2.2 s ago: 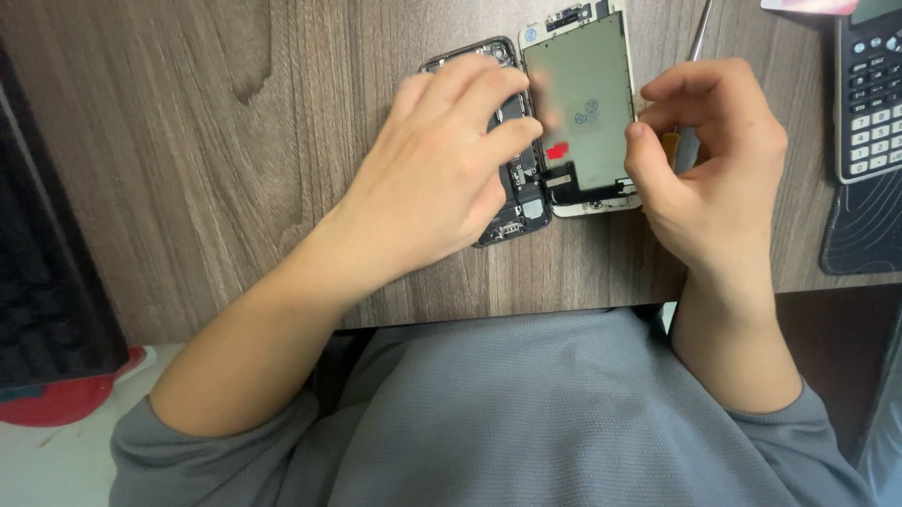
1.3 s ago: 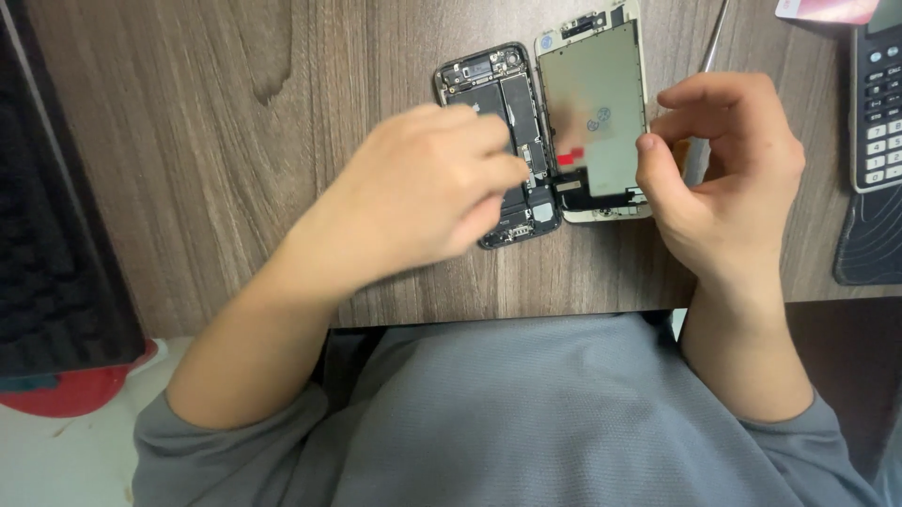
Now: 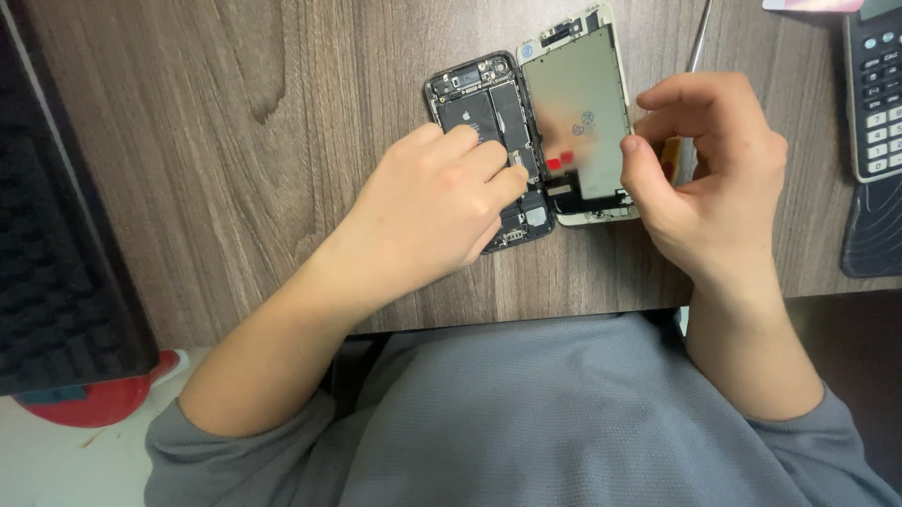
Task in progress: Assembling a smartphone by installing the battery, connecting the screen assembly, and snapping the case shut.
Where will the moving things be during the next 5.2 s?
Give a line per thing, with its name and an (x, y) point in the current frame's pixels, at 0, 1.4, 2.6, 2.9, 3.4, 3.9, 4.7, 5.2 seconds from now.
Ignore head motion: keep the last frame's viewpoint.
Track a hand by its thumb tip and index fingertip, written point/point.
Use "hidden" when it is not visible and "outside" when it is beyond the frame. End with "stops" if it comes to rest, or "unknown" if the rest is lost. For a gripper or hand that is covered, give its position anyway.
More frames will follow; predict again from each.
smartphone with white-framed screen: (536, 138) (507, 151) (489, 160) (489, 161) (482, 154) (482, 164) (510, 152) (539, 185)
left hand: (494, 198)/(497, 192) (448, 131)/(437, 143) (477, 161)/(433, 194) (462, 153)/(413, 195) (400, 112)/(401, 111) (418, 117)/(428, 108) (499, 223)/(530, 89) (550, 273)/(554, 114)
right hand: (636, 135)/(653, 107) (588, 148)/(582, 127) (514, 174)/(549, 103) (487, 189)/(524, 101) (436, 222)/(505, 94) (468, 212)/(505, 89) (509, 247)/(562, 92) (551, 290)/(571, 165)

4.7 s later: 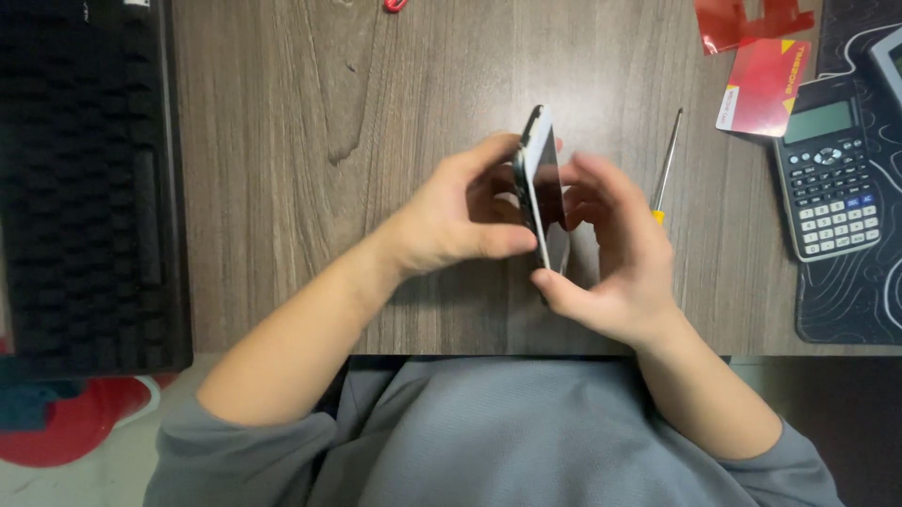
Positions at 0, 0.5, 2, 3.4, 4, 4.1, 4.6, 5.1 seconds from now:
smartphone with white-framed screen: (541, 197) (562, 222) (570, 229) (556, 216) (567, 231) (591, 245) (596, 275) (596, 283)
left hand: (535, 243)/(558, 156) (570, 285)/(577, 172) (573, 298)/(580, 187) (548, 217)/(565, 179) (555, 225)/(565, 203) (559, 245)/(579, 219) (586, 289)/(598, 264) (590, 295)/(600, 274)
right hand: (533, 272)/(580, 160) (566, 307)/(585, 212) (570, 308)/(588, 219) (554, 239)/(565, 212) (560, 282)/(590, 239) (635, 282)/(695, 223) (633, 287)/(634, 268) (631, 296)/(633, 273)

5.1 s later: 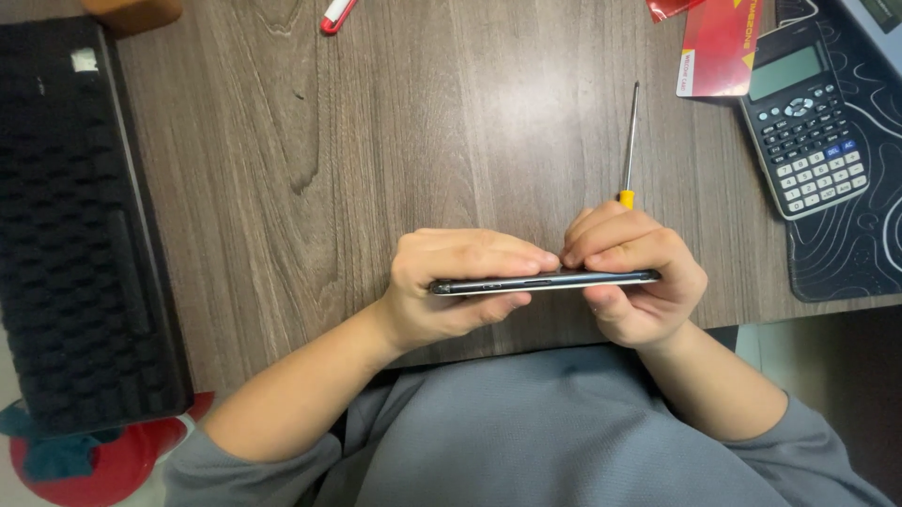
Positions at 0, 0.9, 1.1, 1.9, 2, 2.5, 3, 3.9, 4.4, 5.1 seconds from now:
smartphone with white-framed screen: (545, 282) (537, 252) (559, 247) (553, 299) (531, 288) (522, 308) (519, 316) stops
left hand: (535, 297)/(541, 275) (515, 263)/(521, 239) (525, 251)/(536, 237) (531, 293)/(518, 298) (497, 258)/(492, 276) (512, 257)/(509, 292) (526, 277)/(520, 296) (538, 285)/(525, 304) (544, 298)/(520, 307) (549, 298)/(521, 308)
right hand: (585, 289)/(588, 265) (601, 253)/(598, 241) (608, 244)/(615, 233) (554, 315)/(543, 284) (559, 304)/(555, 276) (556, 287)/(561, 304) (548, 297)/(555, 311) (546, 297)/(552, 314) (546, 307)/(550, 317) (551, 307)/(548, 316)

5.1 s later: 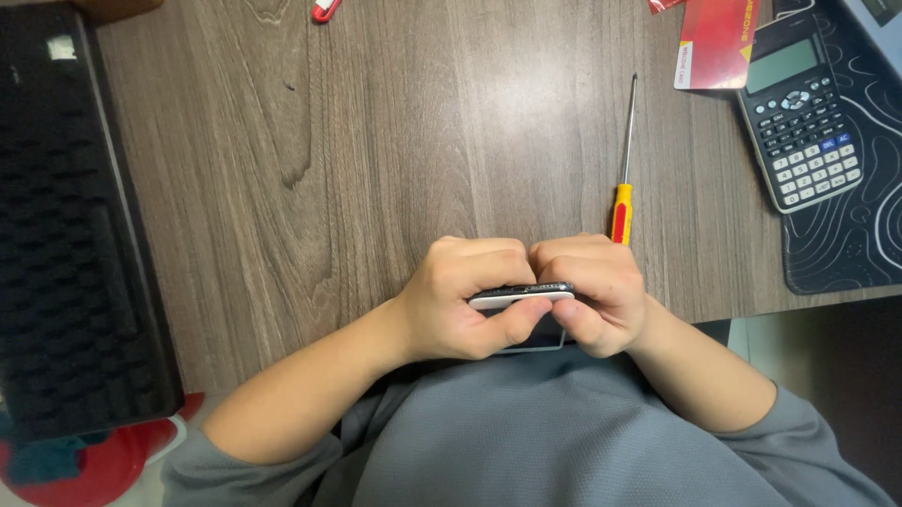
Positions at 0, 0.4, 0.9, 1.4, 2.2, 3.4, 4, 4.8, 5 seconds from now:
smartphone with white-framed screen: (524, 313) (525, 316) (525, 305) (554, 259) (548, 285) (554, 266) (571, 288) (497, 218) (485, 206)
left hand: (551, 294)/(522, 304) (551, 295)/(526, 307) (533, 275)/(512, 292) (525, 268)/(504, 239) (544, 293)/(535, 285) (545, 303)/(547, 261) (569, 312)/(582, 257) (492, 299)/(505, 192) (476, 272)/(499, 182)
right hand: (553, 303)/(548, 311) (556, 300)/(557, 315) (554, 311)/(563, 304) (579, 258)/(582, 240) (555, 288)/(563, 274) (587, 267)/(590, 250) (623, 259)/(599, 252) (548, 257)/(540, 294) (542, 256)/(524, 288)

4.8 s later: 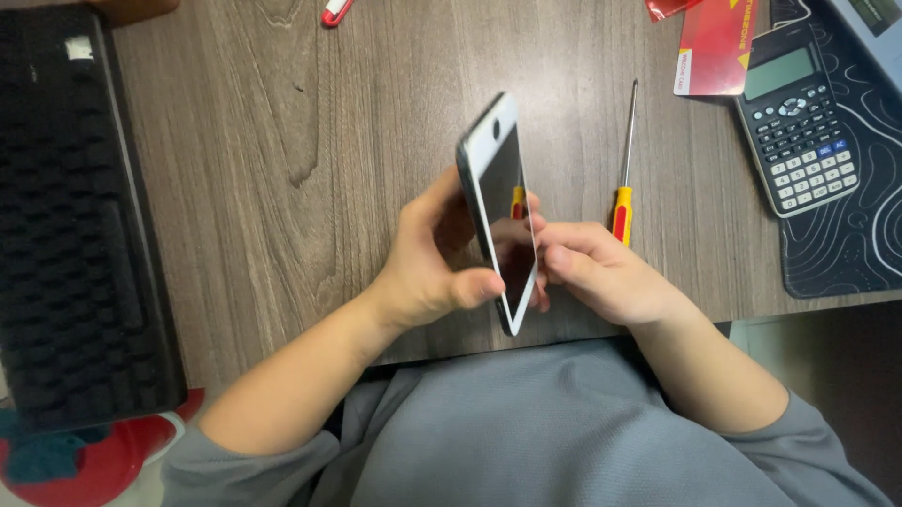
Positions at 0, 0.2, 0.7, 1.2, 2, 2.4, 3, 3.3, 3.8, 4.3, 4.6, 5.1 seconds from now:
smartphone with white-framed screen: (502, 214) (490, 202) (559, 267) (531, 311) (532, 317) (503, 271) (555, 267) (560, 266) (572, 261) (588, 253) (573, 264) (459, 174)
left hand: (496, 292)/(509, 190) (482, 265)/(504, 180) (530, 266)/(541, 291) (533, 263)/(499, 307) (526, 253)/(500, 304) (445, 221)/(486, 234) (535, 300)/(535, 271) (532, 305)/(541, 271) (519, 301)/(546, 261) (513, 274)/(555, 258) (542, 269)/(606, 284) (497, 248)/(476, 127)
right hand: (551, 255)/(542, 292) (545, 253)/(526, 286) (619, 216)/(600, 223) (564, 269)/(564, 278) (566, 265)/(559, 290) (529, 304)/(559, 316) (613, 283)/(615, 251) (611, 275)/(612, 245) (621, 266)/(621, 235) (669, 207)/(656, 177) (626, 202)/(609, 188) (599, 217)/(603, 146)

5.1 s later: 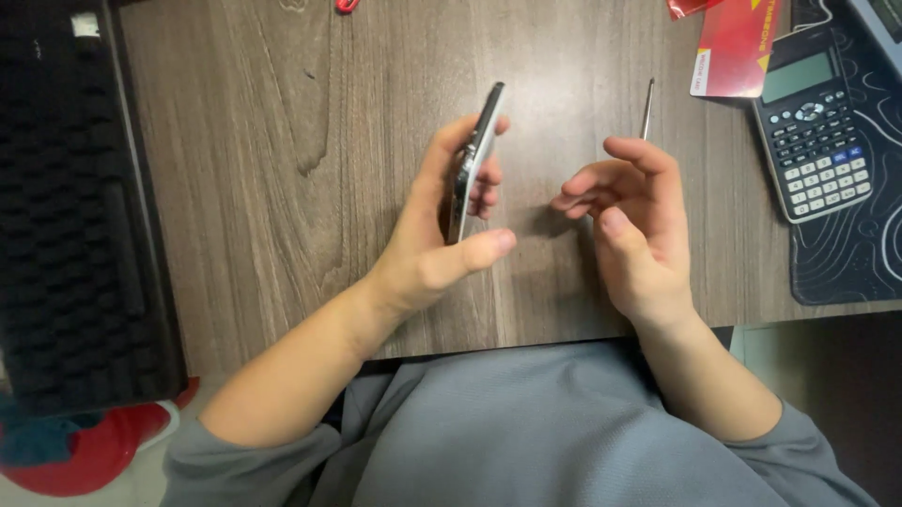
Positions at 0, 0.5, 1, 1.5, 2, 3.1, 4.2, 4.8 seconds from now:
smartphone with white-framed screen: (474, 166) (458, 167) (451, 184) (489, 216) (478, 209) (491, 213) (483, 206) (481, 201)
left hand: (511, 243)/(493, 119) (506, 217)/(469, 107) (462, 224)/(502, 129) (494, 241)/(560, 189) (487, 226)/(545, 210) (484, 196)/(550, 234) (480, 196)/(547, 190) (477, 194)/(537, 159)
right hand: (613, 215)/(619, 144) (602, 217)/(607, 152) (593, 223)/(591, 164) (526, 308)/(545, 169) (494, 310)/(539, 160) (508, 321)/(501, 208) (512, 307)/(501, 214) (506, 302)/(503, 205)

